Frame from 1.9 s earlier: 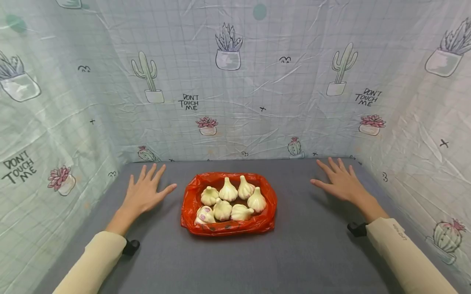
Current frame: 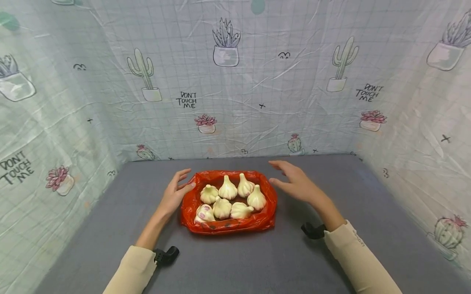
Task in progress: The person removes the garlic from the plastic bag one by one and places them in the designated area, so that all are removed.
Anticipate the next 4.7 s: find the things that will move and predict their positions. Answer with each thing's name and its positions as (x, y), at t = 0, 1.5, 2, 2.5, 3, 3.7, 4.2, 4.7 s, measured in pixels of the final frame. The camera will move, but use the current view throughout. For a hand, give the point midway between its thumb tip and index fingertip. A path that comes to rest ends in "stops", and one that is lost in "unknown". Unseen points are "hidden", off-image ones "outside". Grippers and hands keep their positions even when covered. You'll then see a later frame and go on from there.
left hand: (191, 176) (195, 186) (195, 187) (194, 187) (194, 187) (196, 189) stops
right hand: (268, 172) (258, 177) (260, 179) (258, 180) (252, 184) (254, 188) stops

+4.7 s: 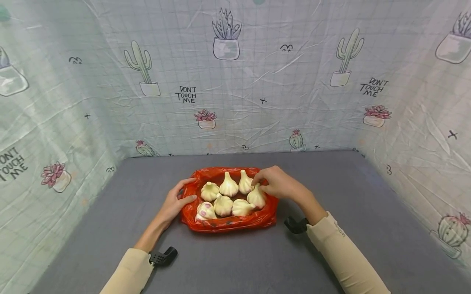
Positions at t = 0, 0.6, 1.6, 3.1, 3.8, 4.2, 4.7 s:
white garlic bulb: (256, 198) (256, 198) (257, 188) (279, 166) (286, 160) stops
right hand: (255, 188) (255, 188) (257, 178) (284, 156) (290, 150) stops

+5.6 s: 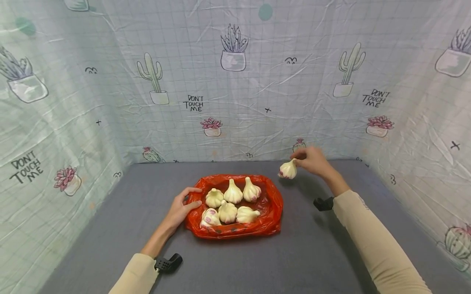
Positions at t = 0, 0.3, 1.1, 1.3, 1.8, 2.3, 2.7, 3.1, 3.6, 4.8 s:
right hand: (292, 161) (292, 162) (292, 164) (293, 165) (294, 167) (294, 167) (296, 164) (296, 164) (293, 160) (273, 175)

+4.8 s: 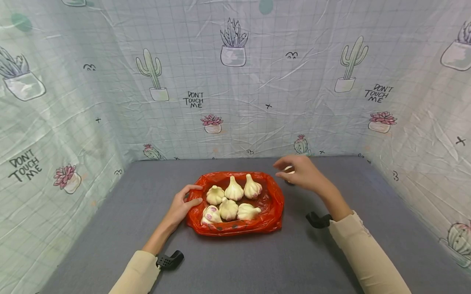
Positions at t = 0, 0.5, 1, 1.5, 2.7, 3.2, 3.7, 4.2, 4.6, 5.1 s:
white garlic bulb: (252, 189) (252, 189) (252, 189) (252, 189) (255, 191) (256, 193) (257, 191) (259, 187) (264, 185) (271, 180)
right hand: (274, 172) (262, 172) (252, 171) (246, 177) (249, 181) (252, 184) (255, 182) (260, 177) (265, 176) (274, 173)

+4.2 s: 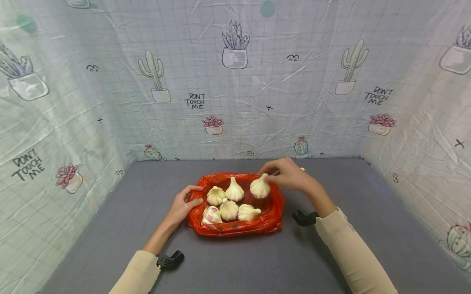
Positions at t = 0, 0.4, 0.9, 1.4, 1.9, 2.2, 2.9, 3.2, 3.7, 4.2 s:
white garlic bulb: (260, 188) (265, 185) (271, 181) (281, 175) (293, 170) (294, 169) (302, 166) (304, 165) (306, 164) (309, 163)
right hand: (260, 178) (266, 177) (274, 174) (287, 167) (298, 161) (299, 161) (307, 158) (310, 157) (312, 156) (316, 155)

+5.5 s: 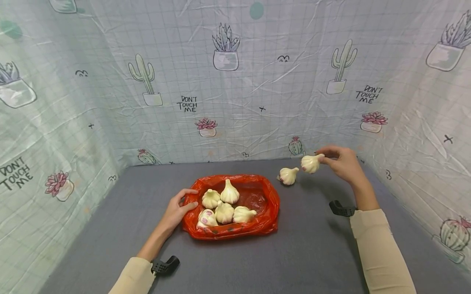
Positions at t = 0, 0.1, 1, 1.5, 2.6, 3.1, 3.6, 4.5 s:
white garlic bulb: (311, 163) (311, 163) (314, 168) (313, 171) (313, 175) stops
right hand: (316, 155) (316, 156) (319, 160) (319, 163) (317, 167) stops

